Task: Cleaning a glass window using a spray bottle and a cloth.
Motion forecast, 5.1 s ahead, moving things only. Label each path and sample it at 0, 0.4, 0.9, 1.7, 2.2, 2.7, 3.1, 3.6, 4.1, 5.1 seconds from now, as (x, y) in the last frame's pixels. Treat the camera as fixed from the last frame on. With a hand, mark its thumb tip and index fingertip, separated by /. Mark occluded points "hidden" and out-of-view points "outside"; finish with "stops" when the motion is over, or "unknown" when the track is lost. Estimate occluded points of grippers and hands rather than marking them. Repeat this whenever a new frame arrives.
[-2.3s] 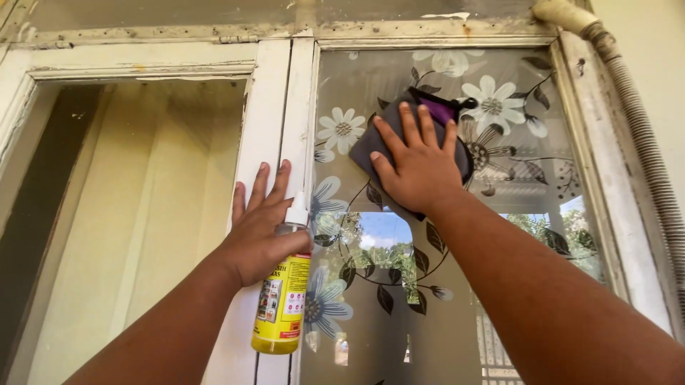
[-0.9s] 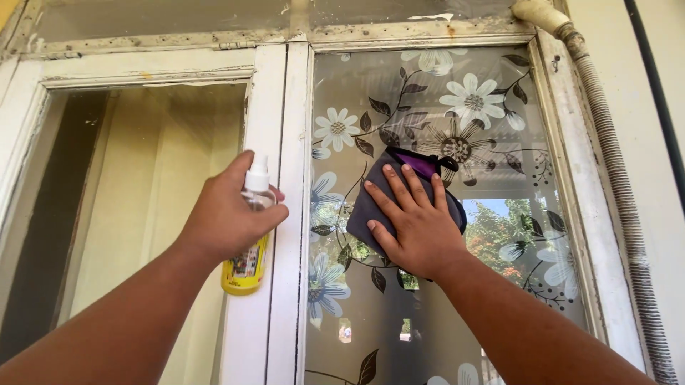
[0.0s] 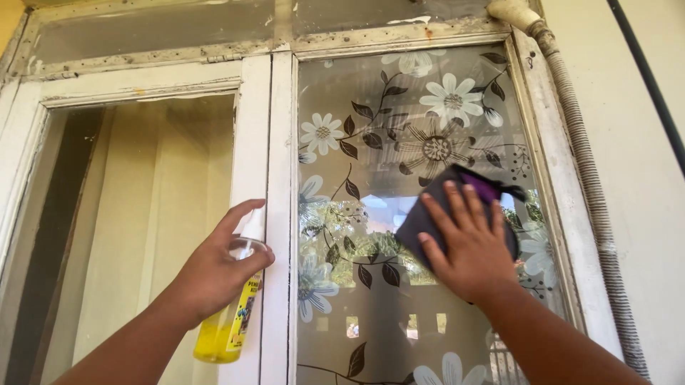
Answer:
yellow spray bottle: (233, 294) (247, 314) (267, 359) (354, 374) (381, 364) (387, 373) outside (399, 381) (371, 353) (249, 368)
gray and purple cloth: (458, 221) (520, 275) (527, 286) (536, 341) (531, 344) (507, 254) (501, 219) (505, 225) (507, 243) (417, 271)
left hand: (276, 252)/(263, 205) (288, 278)/(272, 222) (298, 340)/(306, 270) (380, 357)/(379, 293) (405, 340)/(408, 273) (417, 350)/(412, 291) (406, 375)/(402, 313) (431, 363)/(432, 292) (401, 341)/(385, 274) (268, 339)/(276, 318)
right hand: (422, 239)/(423, 196) (488, 287)/(497, 240) (493, 297)/(503, 250) (501, 356)/(511, 306) (496, 359)/(507, 309) (475, 249)/(490, 207) (470, 219)/(484, 177) (474, 226)/(486, 184) (476, 244)/(487, 200) (394, 297)/(384, 252)

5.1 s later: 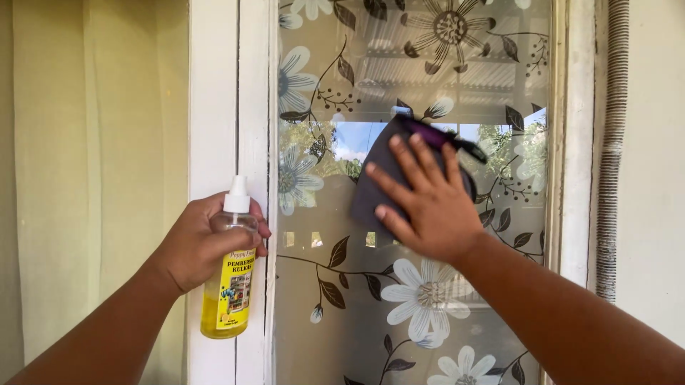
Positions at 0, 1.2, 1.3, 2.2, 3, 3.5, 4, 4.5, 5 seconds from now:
gray and purple cloth: (412, 176) (416, 174) (446, 164) (460, 233) (499, 217) (449, 267) (389, 305) (337, 313) (433, 245)
right hand: (385, 202)/(379, 156) (392, 211)/(383, 162) (417, 194)/(415, 145) (431, 252)/(429, 208) (465, 257)/(447, 216) (430, 296)/(404, 258) (369, 343)/(342, 306) (307, 340)/(293, 292) (398, 269)/(394, 224)

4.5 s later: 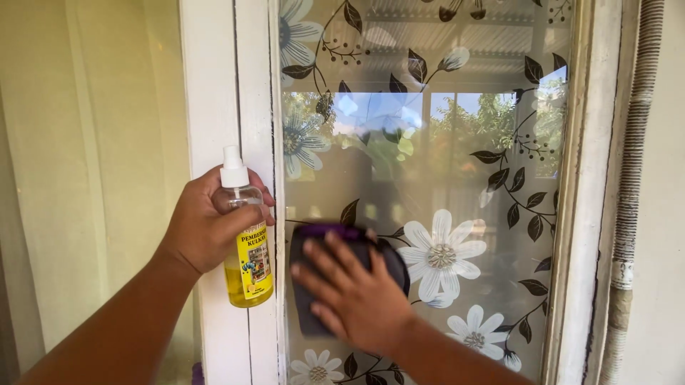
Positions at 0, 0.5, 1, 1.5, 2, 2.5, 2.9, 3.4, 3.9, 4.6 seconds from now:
yellow spray bottle: (243, 234) (244, 233) (242, 233) (242, 230) (241, 231) (242, 232) (247, 236) (250, 237) (163, 271) (131, 241)
gray and purple cloth: (346, 278) (441, 210) (515, 191) (516, 176) (499, 241) (477, 227) (401, 222) (500, 223) (373, 205) (389, 175)
left hand: (258, 207)/(258, 187) (256, 209)/(260, 190) (256, 208)/(262, 192) (256, 209)/(259, 192) (255, 209)/(260, 192) (257, 210)/(261, 193) (261, 211)/(264, 193) (265, 210)/(264, 194) (185, 231)/(183, 214) (160, 202)/(155, 135)
right hand: (317, 304)/(302, 259) (406, 235)/(402, 190) (484, 205)/(496, 158) (488, 191)/(499, 143) (465, 265)/(457, 220) (449, 254)/(439, 204) (364, 242)/(369, 193) (473, 228)/(495, 185) (335, 218)/(346, 179) (354, 188)/(368, 142)

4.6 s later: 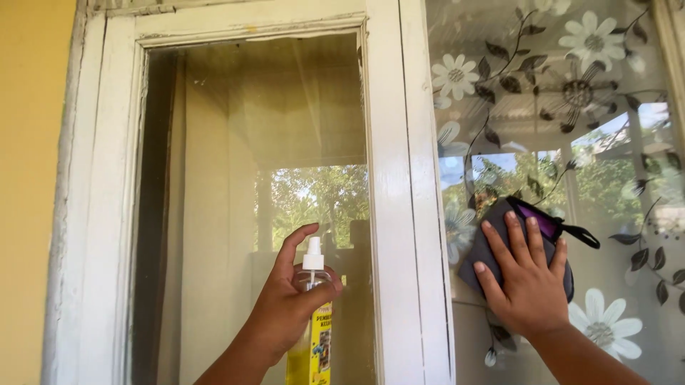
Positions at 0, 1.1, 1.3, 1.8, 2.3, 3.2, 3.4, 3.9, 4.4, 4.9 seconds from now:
yellow spray bottle: (311, 323) (337, 146) (347, 122) (356, 167) (321, 196) (314, 182) (316, 185) (315, 188) (321, 208) (301, 229)
gray and purple cloth: (516, 255) (515, 152) (513, 155) (509, 157) (507, 158) (409, 87) (408, 66) (400, 59) (393, 136) (396, 192)
left hand: (337, 287)/(320, 229) (370, 120)/(358, 73) (370, 96)/(364, 50) (388, 148)/(390, 106) (346, 163)/(318, 139) (333, 146)/(332, 147) (334, 148)/(333, 148) (331, 153)/(330, 155) (343, 171)/(328, 162) (329, 191)/(311, 180)
right hand: (480, 267)/(488, 224) (476, 167)/(486, 123) (472, 170)/(481, 125) (469, 171)/(479, 128) (468, 167)/(484, 126) (369, 93)/(397, 43) (367, 66)/(395, 20) (356, 54)/(396, 10) (352, 139)/(388, 95) (353, 197)/(387, 149)

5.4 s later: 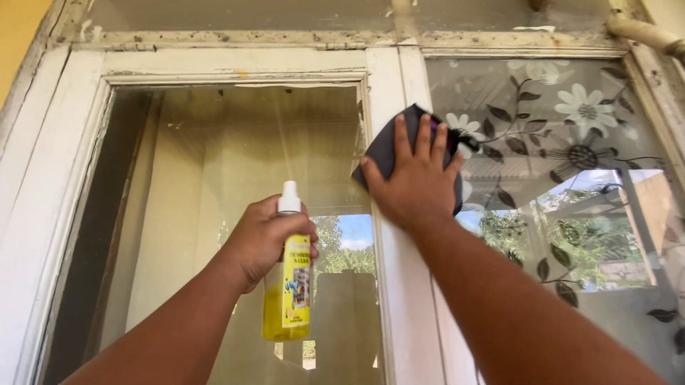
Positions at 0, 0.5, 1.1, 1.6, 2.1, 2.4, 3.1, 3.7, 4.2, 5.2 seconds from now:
gray and purple cloth: (411, 163) (399, 131) (402, 203) (399, 148) (401, 200) (405, 230) (405, 194) (409, 229) (405, 165) (408, 199)
left hand: (307, 222)/(304, 221) (290, 227)/(293, 225) (282, 229)/(283, 227) (285, 225)/(284, 225) (280, 226)/(280, 226) (283, 229)/(282, 226) (289, 231)/(285, 225) (286, 233)/(282, 224) (292, 233)/(288, 225) (286, 234)/(284, 226)
right hand: (366, 162)/(403, 114) (357, 132)/(395, 88) (358, 207)/(399, 156) (360, 151)/(396, 103) (360, 209)/(399, 157) (362, 237)/(402, 180) (361, 203)/(399, 150) (362, 246)/(401, 184) (365, 173)/(401, 123) (363, 213)/(399, 153)

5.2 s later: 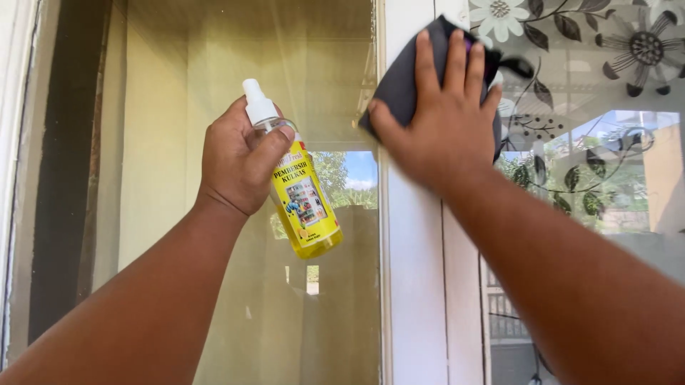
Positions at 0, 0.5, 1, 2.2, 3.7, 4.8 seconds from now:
gray and purple cloth: (432, 94) (431, 78) (429, 163) (428, 177) (434, 143) (431, 63)
right hand: (376, 111)/(428, 32) (376, 89)/(432, 15) (375, 174)/(431, 101) (374, 186)/(431, 113) (385, 155)/(433, 84) (383, 75)/(411, 6)

